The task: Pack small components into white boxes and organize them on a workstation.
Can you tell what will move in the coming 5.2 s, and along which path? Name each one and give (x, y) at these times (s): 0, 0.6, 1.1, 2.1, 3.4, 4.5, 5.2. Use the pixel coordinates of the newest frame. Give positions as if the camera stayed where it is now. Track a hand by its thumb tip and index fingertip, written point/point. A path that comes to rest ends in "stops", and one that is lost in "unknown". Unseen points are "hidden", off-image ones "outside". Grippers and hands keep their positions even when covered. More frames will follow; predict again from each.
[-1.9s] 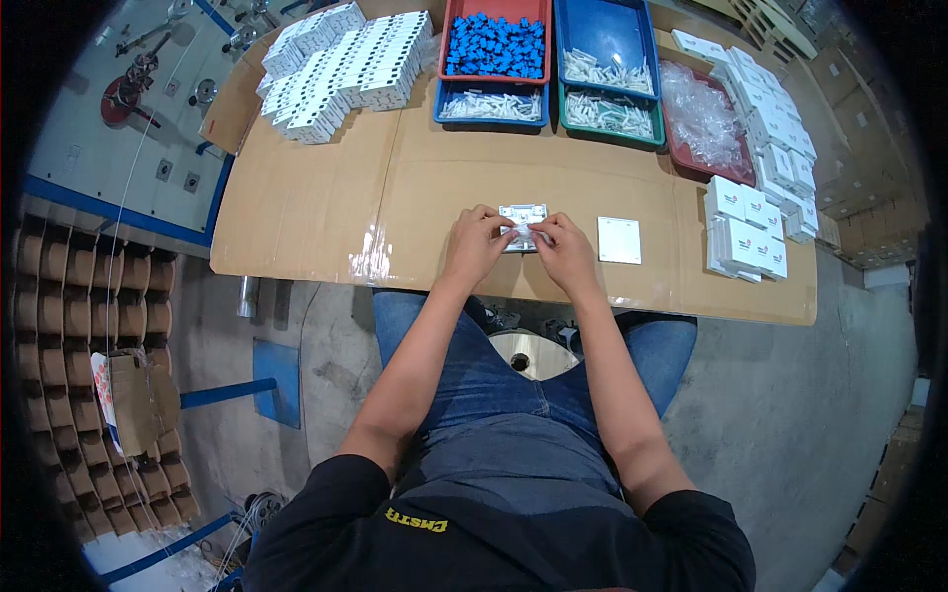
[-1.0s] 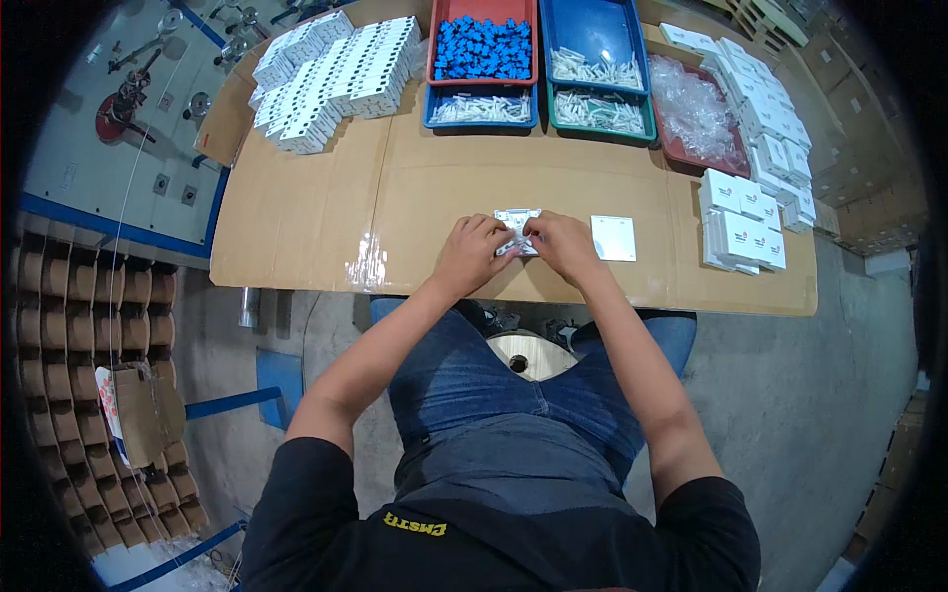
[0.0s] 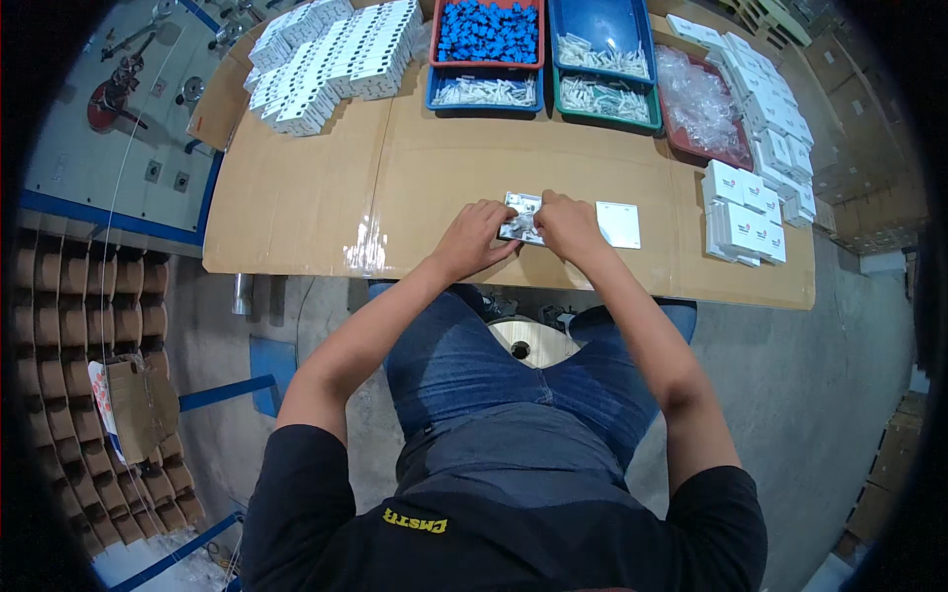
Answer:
small blue connector: hidden hidden hidden (491, 1) (515, 196) stops
left hand: (514, 242)/(512, 216) (519, 245)/(504, 194) (524, 250)/(504, 190) (530, 249)/(513, 197) (522, 244)/(504, 189) stops
right hand: (545, 223)/(545, 223) (557, 227)/(548, 224) (543, 103)/(540, 99) outside (518, 211)/(518, 187) (513, 212)/(517, 194) (516, 213)/(517, 180)

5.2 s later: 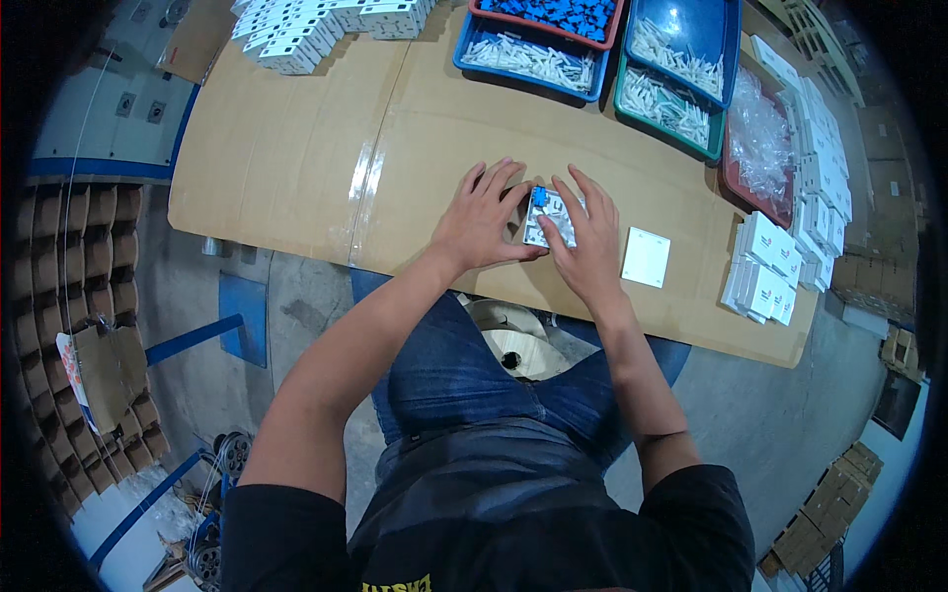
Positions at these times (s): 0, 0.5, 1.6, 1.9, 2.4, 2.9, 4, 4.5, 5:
white square box base: (550, 219) (550, 219) (535, 263) (539, 285) (543, 306) stops
white square lid with logo: (644, 258) (644, 258) (701, 317) (658, 330) (581, 372) (566, 370) (568, 363) stops
small blue connector: (539, 197) (539, 197) (557, 246) (565, 274) hidden hidden hidden hidden hidden
left hand: (540, 250)/(530, 182) (542, 249)/(534, 183) (496, 227)/(545, 218) (507, 246)/(564, 250) (526, 266)/(581, 277) (526, 269)/(577, 279) (537, 275)/(578, 280) stops
right hand: (543, 222)/(553, 183) (619, 233)/(645, 210) (731, 314)/(716, 276) (693, 296)/(669, 252) (552, 352)/(572, 298) (539, 358)/(554, 305) stops

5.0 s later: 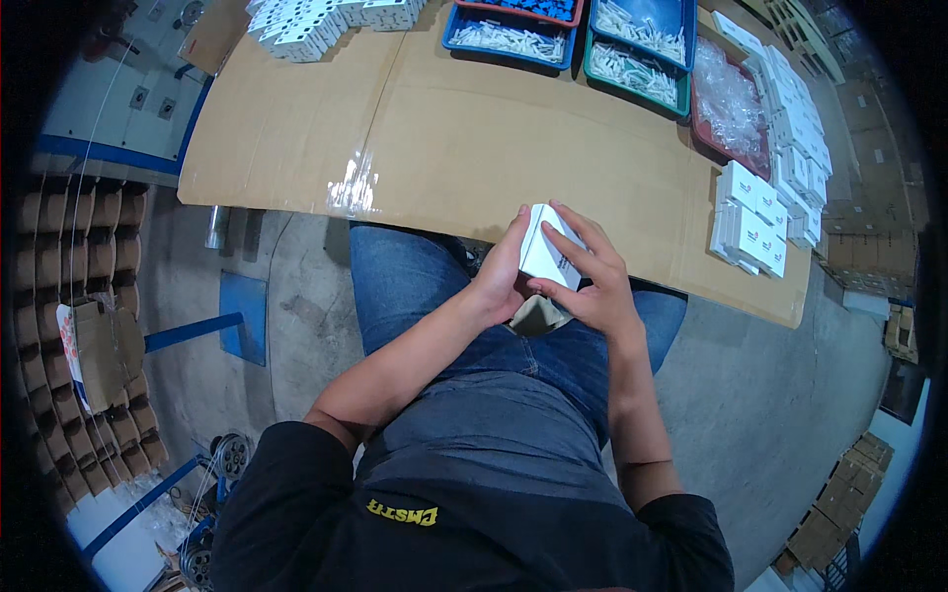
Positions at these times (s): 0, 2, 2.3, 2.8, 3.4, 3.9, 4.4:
white square box base: (530, 240) (520, 240) (520, 243) (521, 236) (526, 238) (544, 245) (562, 243)
white square lid with logo: (550, 249) (539, 244) (541, 246) (542, 242) (545, 247) (558, 252) (576, 254)
left hand: (523, 208)/(560, 218) (511, 222)/(549, 227) (514, 224)/(549, 231) (513, 216)/(551, 220) (519, 220)/(546, 207) (544, 229)/(560, 195) (574, 256)/(577, 204)
right hand: (534, 288)/(542, 226) (524, 280)/(523, 226) (527, 284)/(522, 232) (527, 282)/(524, 224) (534, 293)/(527, 232) (548, 302)/(559, 229) (556, 300)/(576, 248)

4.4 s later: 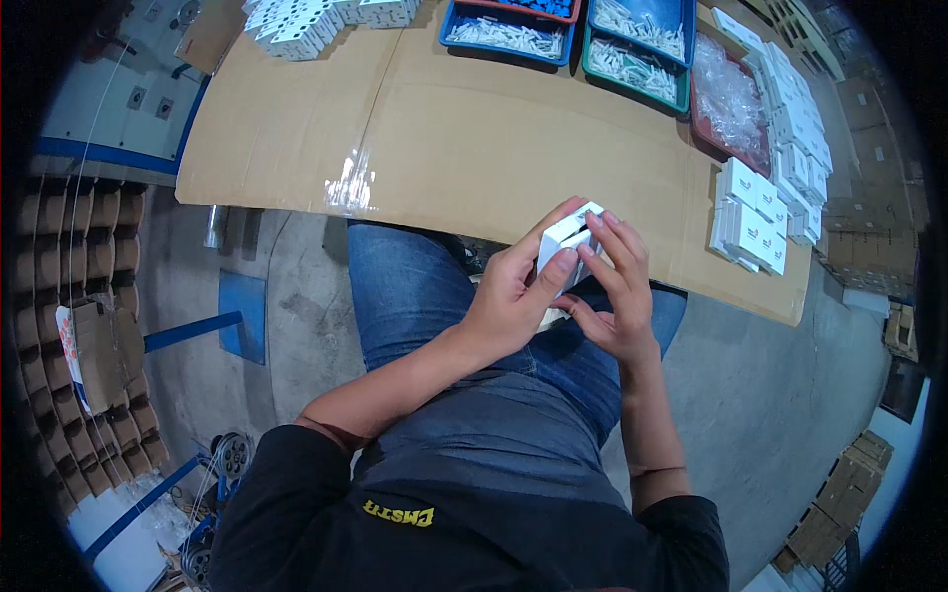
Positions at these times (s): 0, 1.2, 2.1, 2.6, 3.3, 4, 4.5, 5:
white square box base: (560, 241) (560, 252) (547, 250) (576, 247) (567, 262) (549, 249) (538, 230) (623, 217)
white square lid with logo: (573, 252) (576, 259) (558, 256) (566, 264) (558, 276) (541, 254) (520, 234) (493, 140)
left hand: (571, 255)/(575, 201) (556, 231)/(573, 204) (522, 220)/(556, 232) (556, 272)/(541, 189) (548, 283)/(550, 242) (529, 214)/(539, 206) (487, 205)/(515, 208) (507, 212)/(543, 192)
right hand: (554, 299)/(574, 247) (552, 310)/(583, 233) (552, 271)/(568, 219) (584, 273)/(592, 233) (566, 291)/(579, 251) (563, 247)/(565, 227) (534, 268)/(550, 240) (619, 216)/(600, 193)

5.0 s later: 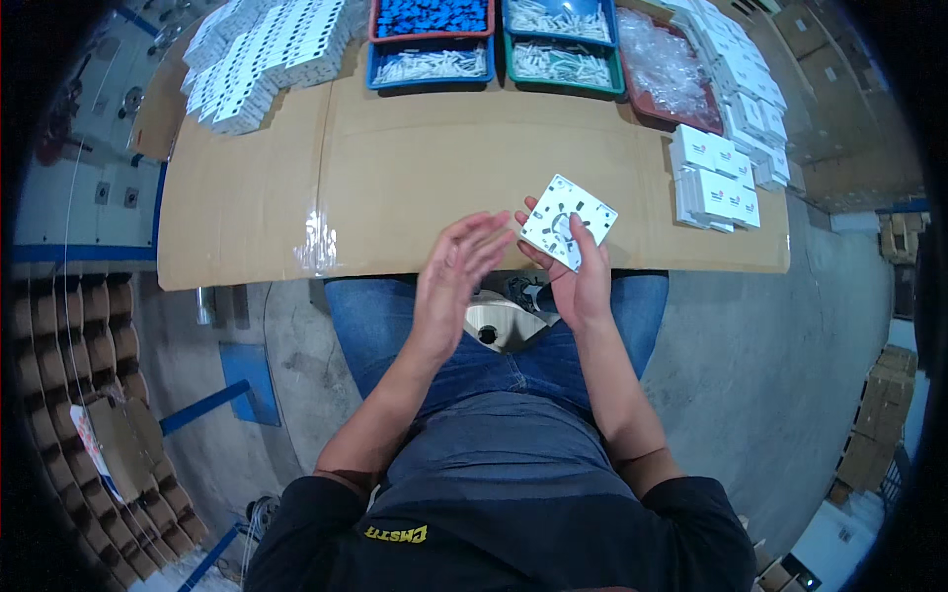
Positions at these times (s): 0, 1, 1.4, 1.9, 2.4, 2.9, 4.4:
white square box base: (567, 222) (344, 52) outside outside outside outside hidden
white square lid with logo: (434, 174) (373, 62) outside outside outside hidden hidden
left hand: (454, 246)/(489, 215) (349, 171)/(329, 161) (355, 171)/(332, 159) (363, 173)/(336, 162) (363, 172)/(337, 164) (357, 177)/(332, 165) (350, 171)/(329, 157)
right hand: (572, 218)/(550, 198) (389, 57)/(392, 40) outside outside outside (287, 32)/(292, 28) (514, 211)/(514, 201)

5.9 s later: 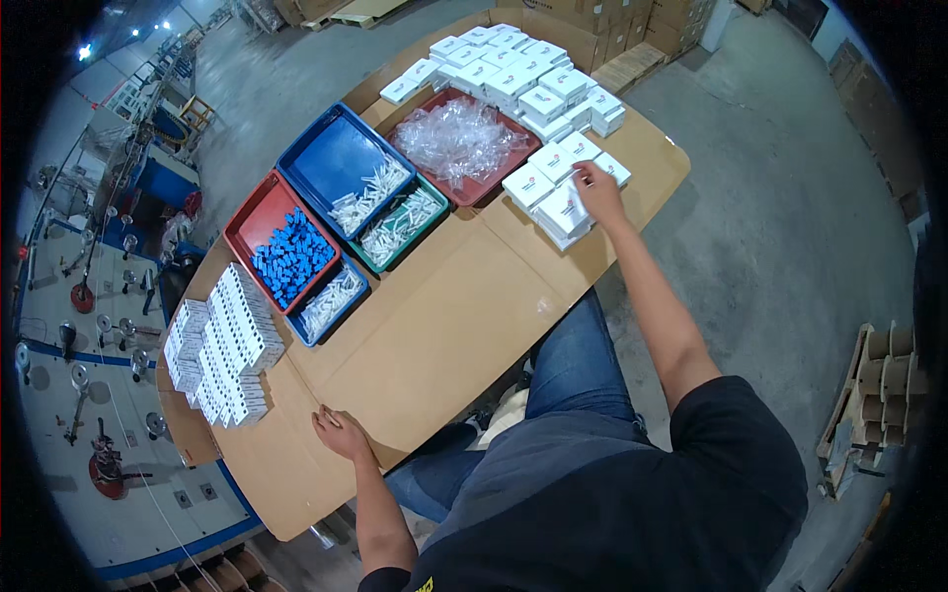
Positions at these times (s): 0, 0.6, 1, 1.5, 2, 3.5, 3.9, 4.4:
closed white box with logo: (604, 102) (604, 102) (565, 82) (559, 102) (471, 274) (421, 391) (400, 391) (401, 391)
left hand: (333, 413)/(322, 406) (332, 414)/(322, 409) (331, 415)/(321, 411) (349, 397)/(331, 393) (431, 314)/(472, 299) (408, 364)/(439, 349) (400, 370)/(427, 349) (403, 372)/(426, 354)
right hand: (572, 178)/(572, 168) (576, 108)/(585, 96) (556, 97)/(575, 82) (580, 103)/(571, 116) (503, 285)/(488, 252) (443, 410)/(414, 357) (429, 409)/(399, 353) (432, 405)/(404, 353)

